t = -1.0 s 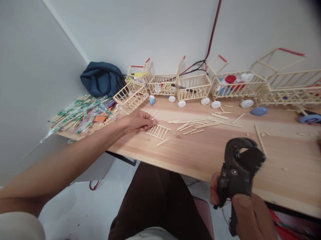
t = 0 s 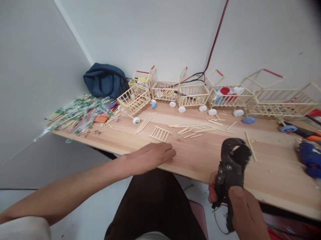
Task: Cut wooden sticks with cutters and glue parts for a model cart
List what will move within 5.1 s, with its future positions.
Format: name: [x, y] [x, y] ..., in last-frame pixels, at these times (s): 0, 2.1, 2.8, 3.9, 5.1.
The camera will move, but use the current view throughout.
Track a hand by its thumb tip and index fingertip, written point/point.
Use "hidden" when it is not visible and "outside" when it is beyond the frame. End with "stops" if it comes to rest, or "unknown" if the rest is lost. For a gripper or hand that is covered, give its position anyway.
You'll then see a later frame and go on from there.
black ratchet cutter: [232, 172] hidden [206, 122] [237, 142] [229, 166]
short wooden stick: hidden [157, 111] [185, 135] [202, 152] [197, 156]
short wooden stick: hidden hidden [187, 135] hidden [198, 157]
left hand: [167, 159]/[170, 162] [159, 115]/[161, 116] [193, 141]/[184, 135] [209, 158]/[203, 163] [201, 152]/[200, 152]

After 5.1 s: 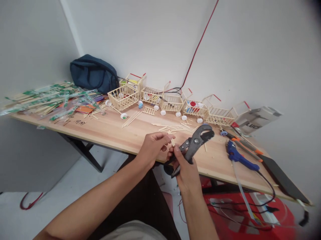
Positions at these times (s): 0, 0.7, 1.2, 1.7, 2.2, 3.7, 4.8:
black ratchet cutter: [191, 147] [191, 151] [190, 151] [191, 151] [188, 174] [192, 177] [190, 177]
short wooden stick: [173, 142] [173, 145] [175, 149] [177, 145] [176, 154] hidden hidden
short wooden stick: [174, 142] [174, 144] [176, 148] [178, 144] [178, 153] hidden hidden
left hand: [176, 136]/[175, 139] [181, 144]/[175, 150] [183, 148]/[179, 157] [183, 148]/[180, 155] [177, 155]/[174, 162] [181, 167]/[182, 168] [180, 169]/[181, 169]
right hand: [174, 147]/[174, 147] [171, 153]/[171, 154] [173, 153]/[170, 155] [174, 155]/[170, 161] [193, 180]/[181, 186] [190, 186]/[190, 196] [188, 183]/[188, 196]

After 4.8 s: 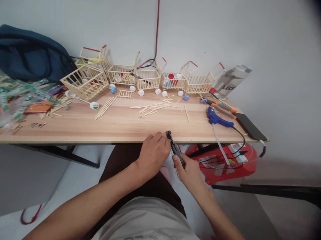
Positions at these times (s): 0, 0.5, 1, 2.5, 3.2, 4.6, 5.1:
black ratchet cutter: [176, 149] [177, 151] [181, 150] [179, 140] [182, 142] [180, 144] [176, 144]
left hand: [164, 145]/[165, 145] [166, 146]/[167, 146] [171, 142]/[170, 148] [117, 109]/[117, 111] [116, 102]/[120, 102] [133, 106]/[134, 106] [131, 115]/[130, 116]
right hand: [173, 155]/[176, 165] [174, 158]/[177, 168] [181, 154]/[178, 165] [171, 148]/[171, 153] [174, 148]/[173, 154] [172, 150]/[171, 154] [169, 151]/[168, 154]

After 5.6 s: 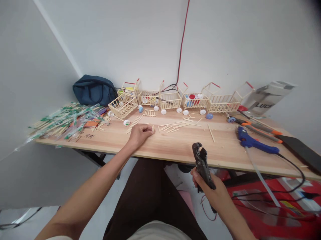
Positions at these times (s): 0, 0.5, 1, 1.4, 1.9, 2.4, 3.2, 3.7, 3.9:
black ratchet cutter: [202, 167] [202, 159] [181, 136] [189, 134] [209, 134] [199, 140] [197, 150] [195, 173] [194, 172]
short wooden stick: [152, 129] [163, 141] [174, 150] [176, 151] [190, 148] [184, 158] [181, 157] [182, 159] [181, 160]
short wooden stick: [153, 129] [164, 142] [175, 150] [177, 151] [191, 149] [185, 158] [183, 156] [184, 157] [183, 159]
left hand: [154, 132]/[153, 133] [166, 146]/[163, 147] [174, 155]/[176, 156] [179, 157]/[181, 155] [177, 188]/[187, 179] [185, 167]/[185, 169] [185, 162]/[183, 170] [180, 164]/[178, 172] [180, 163]/[177, 170]
right hand: [193, 172]/[192, 177] [191, 166]/[190, 171] [176, 147]/[177, 148] [178, 144]/[183, 148] [194, 141]/[198, 147] [186, 151]/[188, 157] [188, 157]/[190, 167] [200, 178]/[198, 192] [196, 178]/[194, 190]

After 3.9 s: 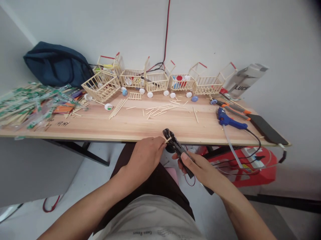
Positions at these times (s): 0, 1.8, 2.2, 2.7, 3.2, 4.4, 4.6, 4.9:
black ratchet cutter: [179, 151] [179, 170] [177, 171] [176, 170] [176, 169] [175, 165] stops
short wooden stick: [169, 139] hidden hidden hidden hidden [130, 107] [129, 102] [130, 103]
left hand: [165, 144]/[163, 150] [165, 173]/[168, 172] [166, 170]/[166, 170] [168, 168]/[167, 168] [168, 167]/[167, 168] [130, 110]/[129, 113] [128, 105]/[128, 108] [127, 105]/[128, 108]
right hand: [180, 155]/[178, 165] [180, 177]/[179, 188] [173, 176]/[177, 187] [173, 174]/[175, 186] [173, 173]/[176, 186] [172, 170]/[172, 183] stops

